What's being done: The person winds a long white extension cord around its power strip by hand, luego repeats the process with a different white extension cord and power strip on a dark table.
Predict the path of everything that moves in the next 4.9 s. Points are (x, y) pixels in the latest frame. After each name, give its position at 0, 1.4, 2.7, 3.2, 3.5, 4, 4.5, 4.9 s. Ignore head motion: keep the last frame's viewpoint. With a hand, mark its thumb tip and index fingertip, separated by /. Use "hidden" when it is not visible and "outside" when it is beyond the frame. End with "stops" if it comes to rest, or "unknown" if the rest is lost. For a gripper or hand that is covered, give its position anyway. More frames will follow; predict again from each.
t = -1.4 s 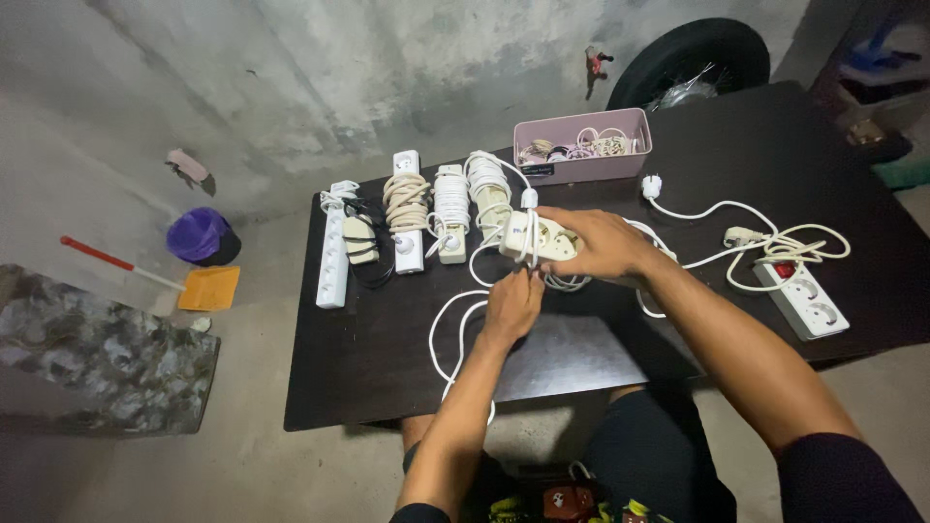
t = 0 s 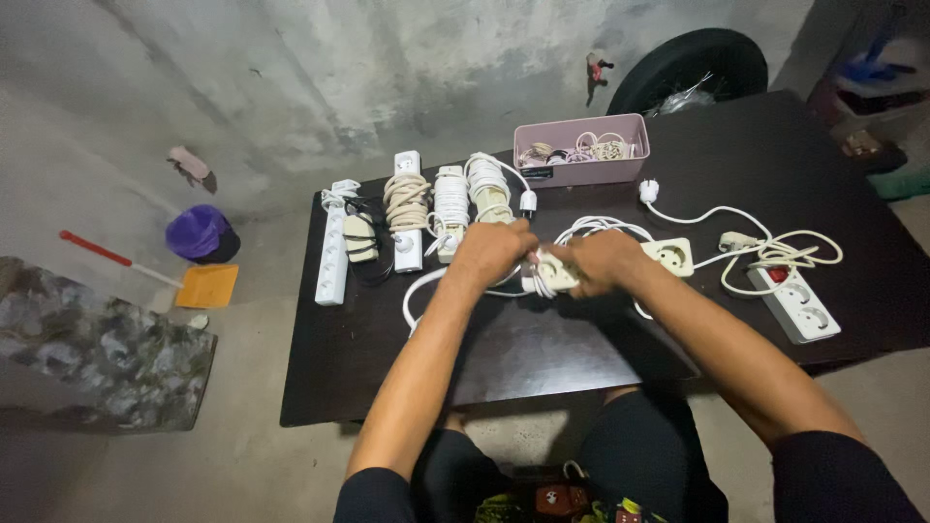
cream power strip with long white cord: (603, 266) (586, 275) (578, 285) (576, 288) (570, 289) (563, 293) (568, 292) (574, 291)
left hand: (531, 256)/(528, 250) (519, 255)/(516, 251) (519, 305)/(526, 296) (538, 319)/(535, 297) (533, 303)/(533, 293) (530, 301)/(533, 306) (533, 305)/(530, 315) (529, 308)/(519, 304)
right hand: (568, 296)/(540, 247) (566, 307)/(530, 257) (549, 312)/(530, 263) (543, 313)/(530, 265) (535, 318)/(530, 263) (553, 315)/(527, 261) stops

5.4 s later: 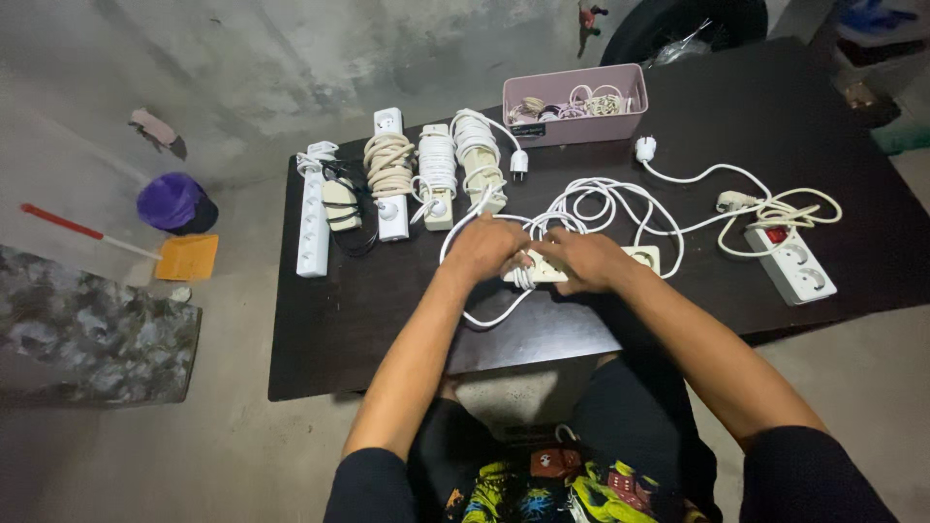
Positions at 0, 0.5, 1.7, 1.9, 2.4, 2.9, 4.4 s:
cream power strip with long white cord: (578, 264) (578, 267) (570, 272) (561, 270) (566, 256) (569, 227) (580, 243)
left hand: (524, 262)/(519, 251) (528, 254)/(520, 244) (517, 241)/(519, 249) (515, 245)/(519, 250) (508, 260)/(517, 257) (514, 244)/(523, 244) (526, 258)/(514, 255)
right hand: (562, 291)/(527, 242) (565, 294)/(526, 247) (560, 306)/(524, 245) (554, 302)/(518, 236) (549, 280)/(529, 215) (547, 246)/(542, 184) (553, 270)/(525, 216)

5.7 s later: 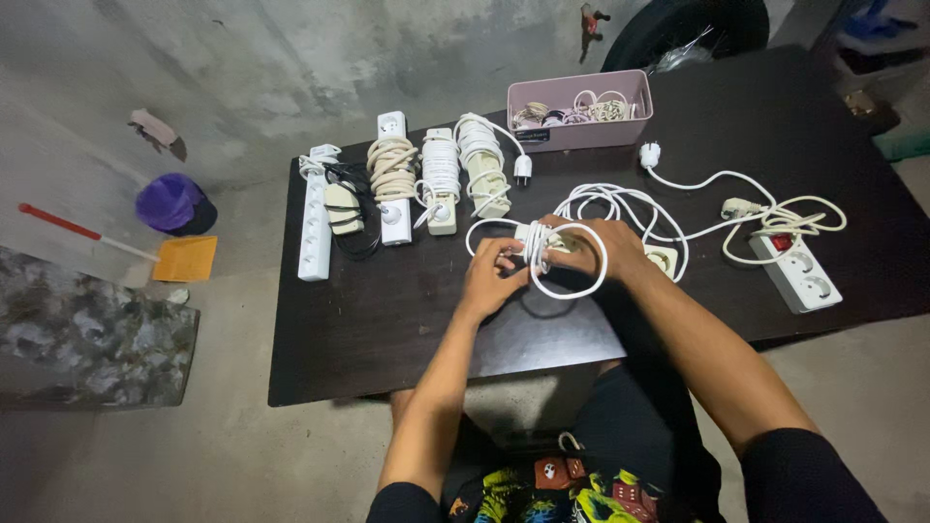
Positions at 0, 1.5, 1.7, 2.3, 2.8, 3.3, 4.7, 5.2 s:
cream power strip with long white cord: (590, 251) (649, 238) (649, 242) (651, 241) (653, 243) (644, 239) (599, 269) (603, 258)
left hand: (533, 273)/(519, 246) (433, 277)/(416, 283) (424, 277)/(406, 284) (420, 289)/(399, 305) (431, 281)/(430, 275) (472, 258)/(469, 245) (553, 267)/(546, 253) (546, 254)/(552, 252)
right hand: (543, 258)/(543, 219) (601, 225)/(620, 195) (604, 234)/(620, 203) (600, 237)/(617, 203) (604, 241)/(618, 203) (596, 241)/(600, 202) (555, 292)/(583, 255) (564, 274)/(590, 251)

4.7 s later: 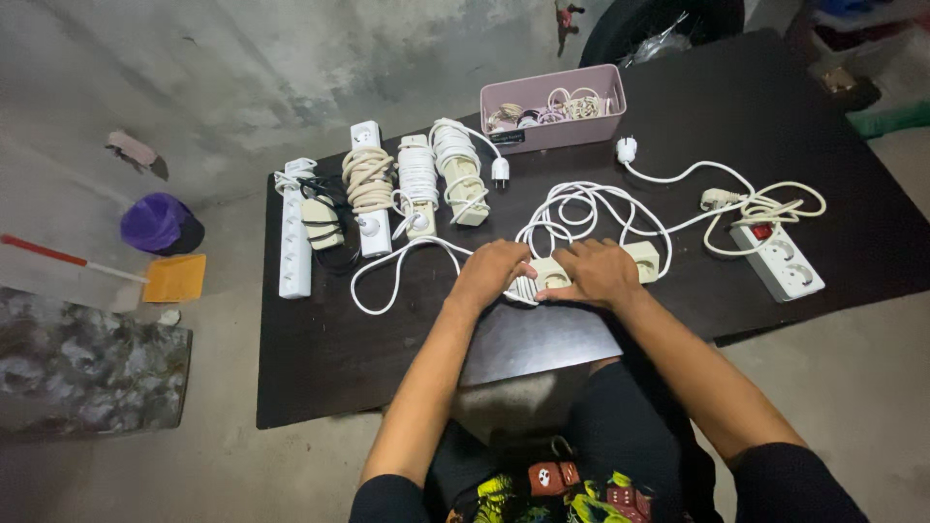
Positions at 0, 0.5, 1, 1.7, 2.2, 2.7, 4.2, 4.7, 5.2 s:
cream power strip with long white cord: (581, 272) (583, 261) (578, 263) (568, 261) (565, 250) (565, 243) (576, 260) (571, 271) (582, 264)
left hand: (535, 273)/(527, 259) (527, 261)/(533, 258) (522, 245)/(526, 246) (516, 247)/(523, 247) (512, 265)/(514, 249) (525, 267)/(522, 280) (520, 274)/(517, 266) (522, 269)/(522, 258) (512, 305)/(480, 243)
right hand: (539, 298)/(565, 258) (545, 280)/(570, 254) (546, 275)/(558, 250) (536, 266)/(545, 250) (530, 244)/(542, 237) (531, 226)/(543, 228) (528, 260)/(557, 249) (522, 287)/(536, 258) (534, 261)/(570, 262)

